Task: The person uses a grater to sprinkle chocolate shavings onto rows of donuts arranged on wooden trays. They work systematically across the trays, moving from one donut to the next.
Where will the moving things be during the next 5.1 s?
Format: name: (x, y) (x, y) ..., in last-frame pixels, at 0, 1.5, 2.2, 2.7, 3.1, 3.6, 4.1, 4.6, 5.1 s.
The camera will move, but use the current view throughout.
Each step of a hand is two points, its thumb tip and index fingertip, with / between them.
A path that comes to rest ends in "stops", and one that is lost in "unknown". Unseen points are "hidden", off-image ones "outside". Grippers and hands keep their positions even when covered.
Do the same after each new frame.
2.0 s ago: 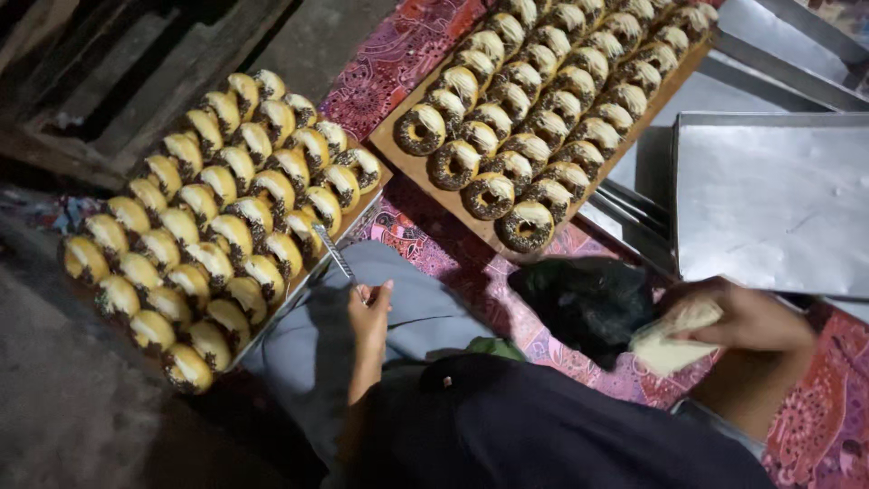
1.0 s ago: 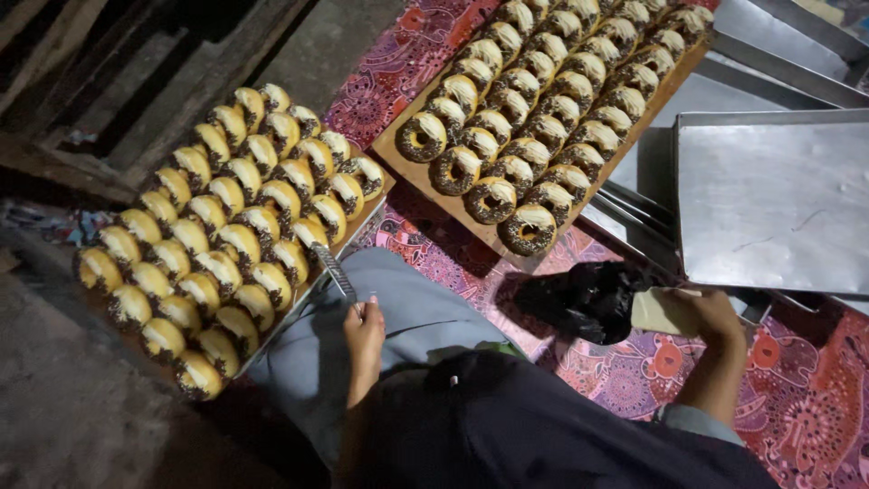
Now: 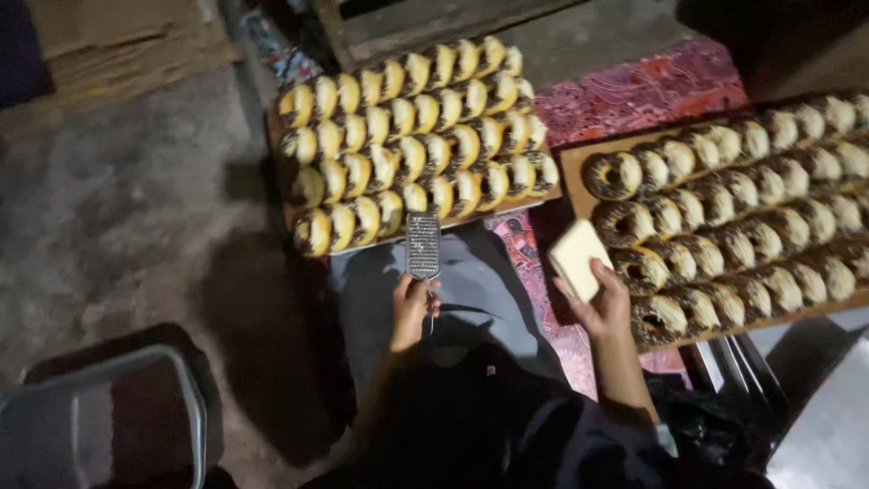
small metal hand grater: (424, 244) (354, 156) (345, 105) (344, 109) (341, 110) (352, 154) (433, 204) (509, 264) (522, 272)
pale yellow cheese block: (580, 259) (388, 134) (327, 69) (343, 77) (347, 78) (368, 72) (475, 156) (664, 397) (629, 415)
left hand: (426, 278)/(429, 274) (359, 181)/(366, 192) (360, 126)/(362, 128) (361, 123)/(363, 124) (362, 123)/(365, 124) (358, 175)/(364, 179) (432, 235)/(433, 245) (502, 285)/(496, 296) (512, 293)/(506, 306)
right hand: (604, 262)/(586, 253) (390, 143)/(402, 108) (330, 72)/(326, 41) (346, 81)/(346, 52) (347, 82)/(351, 55) (372, 63)/(383, 48) (493, 140)/(484, 139) (692, 378)/(677, 373) (651, 399)/(648, 389)

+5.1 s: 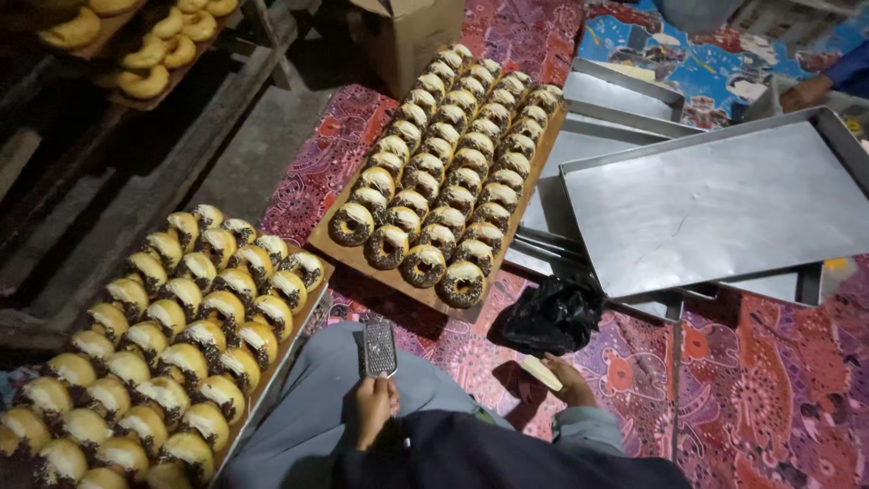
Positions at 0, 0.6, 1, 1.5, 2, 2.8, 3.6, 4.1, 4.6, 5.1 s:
small metal hand grater: (379, 348) (382, 350) (381, 353) (366, 357) (240, 365) (143, 315) (152, 316) (168, 341) (148, 290) (173, 296)
pale yellow cheese block: (540, 372) (538, 408) (702, 148) (438, 319) (298, 315) (90, 305) (113, 297) (141, 272) (115, 272) (129, 278)
black plastic bag: (553, 315) (498, 363) (637, 137) (689, 58) hidden hidden hidden hidden hidden hidden
left hand: (385, 371)/(389, 384) (387, 378)/(390, 391) (385, 381)/(388, 396) (371, 382)/(377, 395) (251, 395)/(269, 397) (168, 324)/(169, 322) (183, 319)/(186, 317) (190, 351)/(207, 352) (174, 296)/(178, 298) (195, 296)/(209, 295)
right hand: (541, 349)/(536, 341) (544, 317)/(539, 315) (668, 195)/(685, 186) (445, 308)/(431, 308) (298, 309)/(294, 296) (93, 305)/(72, 283) (111, 298)/(96, 275) (137, 260)/(140, 247) (119, 268)/(100, 249) (130, 276)/(110, 261)

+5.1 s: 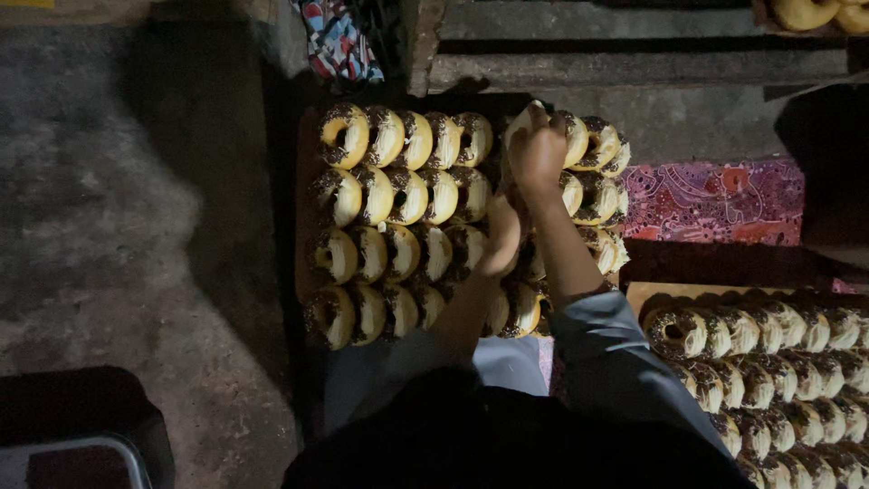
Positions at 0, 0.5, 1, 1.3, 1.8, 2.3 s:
small metal hand grater: (509, 166) (517, 217) (545, 158) (541, 164) (542, 183) (570, 204)
pale yellow cheese block: (524, 130) (535, 140) (581, 145) (571, 139) (561, 142) (618, 150)
left hand: (523, 192)/(527, 200) (521, 248)/(520, 249) (546, 196)/(545, 190) (550, 197)/(545, 191) (552, 220)/(546, 214) (568, 238)/(565, 248)
right hand: (526, 131)/(536, 100) (549, 133)/(561, 109) (586, 143)/(607, 116) (574, 140)/(595, 110) (566, 141)/(582, 113) (632, 143)/(645, 128)

